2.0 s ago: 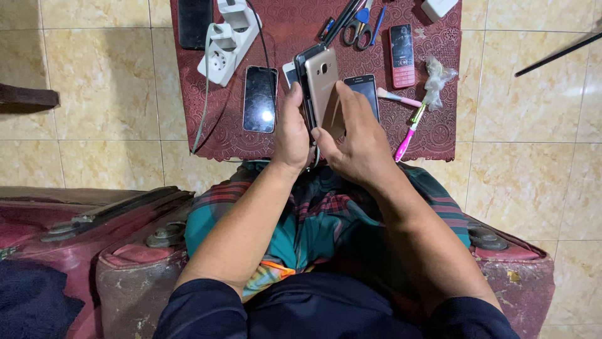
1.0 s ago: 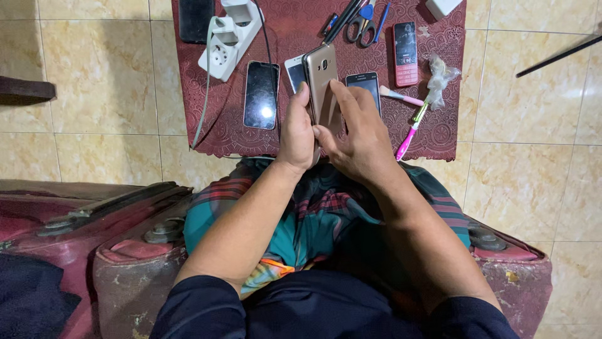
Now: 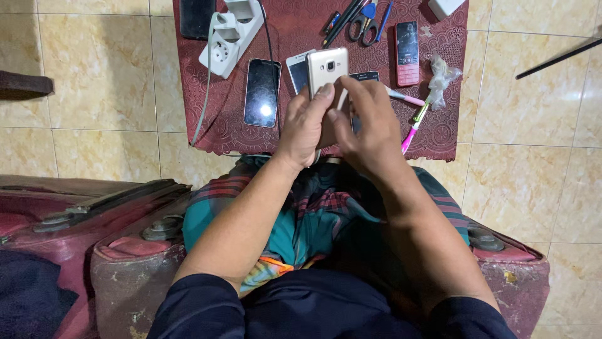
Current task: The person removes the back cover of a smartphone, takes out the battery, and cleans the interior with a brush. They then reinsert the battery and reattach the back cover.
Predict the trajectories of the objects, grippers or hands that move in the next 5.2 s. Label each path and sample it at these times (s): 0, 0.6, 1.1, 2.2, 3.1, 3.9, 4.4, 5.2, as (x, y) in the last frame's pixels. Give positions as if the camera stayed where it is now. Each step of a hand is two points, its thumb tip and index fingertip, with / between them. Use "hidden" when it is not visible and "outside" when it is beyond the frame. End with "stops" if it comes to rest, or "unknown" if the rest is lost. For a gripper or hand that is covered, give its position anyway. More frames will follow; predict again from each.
gold Samsung smartphone: (329, 94) (345, 108) (348, 108) (379, 86) (373, 76) (360, 66) (326, 79) (352, 97)
left hand: (326, 87)/(341, 82) (347, 107)/(349, 88) (346, 109)/(351, 86) (357, 121)/(359, 109) (342, 100)/(351, 107) (340, 93)/(337, 70) (326, 82)/(332, 63) (330, 88)/(332, 107)
right hand: (334, 114)/(346, 77) (360, 85)/(351, 82) (362, 89)/(355, 86) (431, 55)/(421, 61) (380, 79)/(376, 70) (351, 100)/(352, 90) (332, 124)/(340, 106) (363, 84)/(353, 73)

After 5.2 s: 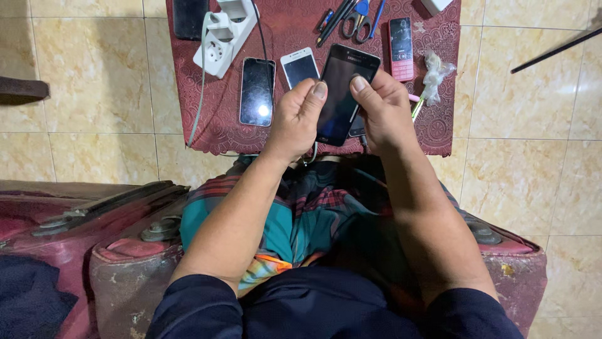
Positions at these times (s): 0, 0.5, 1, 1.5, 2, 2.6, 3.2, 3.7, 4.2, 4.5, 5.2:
gold Samsung smartphone: (344, 94) (368, 77) (379, 76) (375, 81) (347, 96) (333, 88) (308, 81) (297, 87) (297, 79) (297, 83) (346, 127)
left hand: (322, 86)/(324, 105) (336, 104)/(342, 109) (349, 116)/(350, 120) (344, 115)/(334, 116) (335, 99)/(328, 109) (320, 88)/(331, 88) (295, 81)/(307, 83) (293, 77)/(311, 81) (273, 63)/(309, 72) (272, 58)/(316, 62) (340, 103)/(358, 149)
right hand: (355, 81)/(345, 71) (375, 73)/(366, 64) (377, 71)/(374, 65) (412, 60)/(405, 42) (374, 67)/(362, 61) (356, 76)/(348, 82) (322, 108)/(326, 105) (296, 142)/(307, 116) (302, 139)/(310, 103) (320, 129)/(318, 112) (356, 98)/(358, 100)

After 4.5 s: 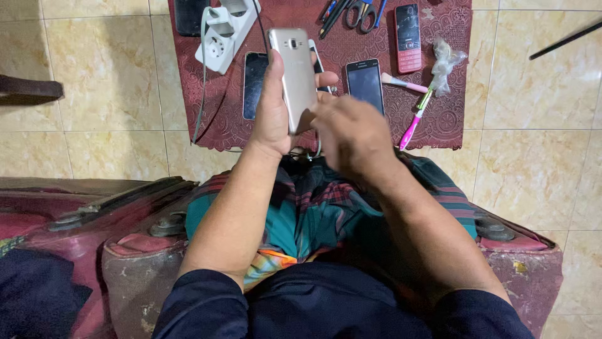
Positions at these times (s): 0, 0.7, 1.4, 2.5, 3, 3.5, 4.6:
gold Samsung smartphone: (295, 80) (345, 123) (346, 111) (283, 71) (304, 82) (326, 96) (313, 87)
small pink-handled makeup brush: (404, 84) (404, 84) hidden (396, 85) (365, 69) (355, 96) (347, 132)
left hand: (268, 56)/(315, 58) (337, 99)/(358, 145) (345, 119)/(358, 116) (239, 53)/(299, 48) (274, 63)/(321, 67) (305, 76)/(340, 81) (282, 63)/(332, 71)
right hand: (319, 125)/(316, 108) (355, 93)/(357, 95) (357, 93)/(358, 80) (410, 93)/(410, 85) (373, 75)/(366, 63) (355, 98)/(350, 81) (360, 130)/(350, 116)

